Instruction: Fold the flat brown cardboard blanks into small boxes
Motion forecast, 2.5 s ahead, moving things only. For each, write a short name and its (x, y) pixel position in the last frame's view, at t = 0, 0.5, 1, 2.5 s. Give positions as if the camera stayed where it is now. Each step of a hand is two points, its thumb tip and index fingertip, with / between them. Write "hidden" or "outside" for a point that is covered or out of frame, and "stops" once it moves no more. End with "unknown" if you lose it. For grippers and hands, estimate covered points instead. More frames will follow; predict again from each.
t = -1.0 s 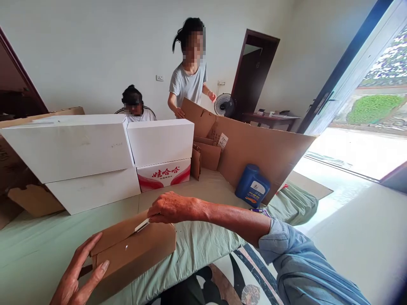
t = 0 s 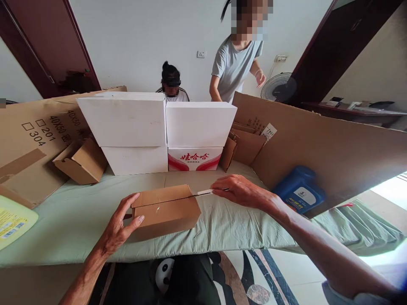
white utility knife: (204, 192) (218, 219) hidden hidden
left hand: (141, 213)/(140, 194) (133, 200)/(142, 190) (142, 187)/(141, 194) (151, 198)/(141, 188)
right hand: (213, 190)/(214, 193) (220, 219)/(219, 216) (177, 204)/(176, 197) (178, 203)/(177, 198)

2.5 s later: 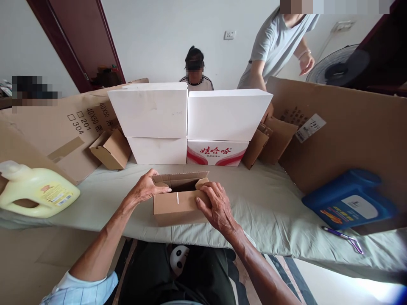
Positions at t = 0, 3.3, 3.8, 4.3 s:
small brown cardboard box: (180, 200) (191, 199) (183, 202) (186, 190)
right hand: (197, 197)/(197, 192) (214, 219)/(227, 190) (214, 223)/(204, 201) (234, 200)/(219, 190)

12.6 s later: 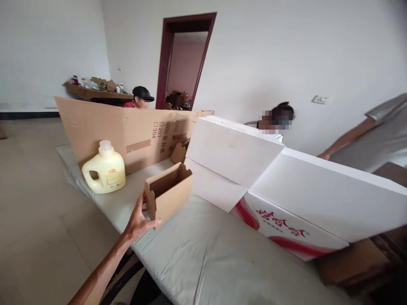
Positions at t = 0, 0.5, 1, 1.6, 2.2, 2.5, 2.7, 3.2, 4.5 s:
small brown cardboard box: (169, 193) (218, 278) (224, 290) (223, 273) (227, 270) (233, 275) (224, 277) (229, 278) (223, 272)
white utility knife: hidden hidden outside outside outside (300, 288) (244, 275) (227, 266) outside
left hand: (159, 216)/(145, 188) (186, 292)/(191, 236) (190, 247)/(190, 230) (193, 261)/(203, 209) (197, 277)/(195, 221) (196, 286)/(199, 223) (197, 291)/(200, 225) (198, 291)/(200, 224) (194, 274)/(195, 221)

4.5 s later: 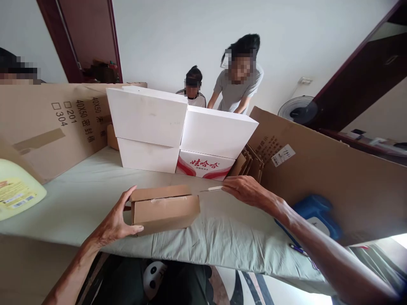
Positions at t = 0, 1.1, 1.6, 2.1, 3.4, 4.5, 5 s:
small brown cardboard box: (164, 209) (158, 205) (159, 205) (160, 206) (158, 198) stops
white utility knife: (214, 189) hidden hidden hidden hidden hidden (203, 234)
strip of clear tape: (159, 200) (159, 200) (162, 202) (156, 207) (44, 297) hidden (72, 277)
left hand: (141, 222)/(136, 187) (139, 181)/(126, 190) (158, 196)/(151, 204) (153, 204)/(159, 208) (40, 293)/outside outside (81, 270)/(84, 270)
right hand: (221, 186)/(224, 192) (187, 212)/(189, 215) (181, 209)/(181, 207) (180, 208)/(178, 207) (179, 202)/(178, 201) (170, 210)/(166, 201) (78, 270)/(87, 284)

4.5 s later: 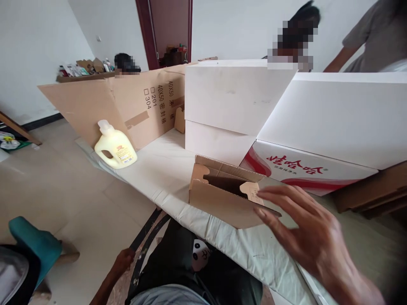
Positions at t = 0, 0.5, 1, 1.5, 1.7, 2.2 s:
strip of clear tape: hidden (158, 232) (152, 232) (155, 222) (150, 220) (148, 220)
left hand: (144, 244)/(138, 253) (157, 228)/(158, 228) (150, 228)/(152, 217) (150, 222)/(157, 218) (145, 216)/(146, 216) (148, 216)/(152, 214)
right hand: (251, 219)/(244, 205) (156, 228)/(159, 239) (150, 227)/(150, 236) (152, 219)/(147, 229) (148, 226)/(141, 226) (151, 217)/(145, 223)

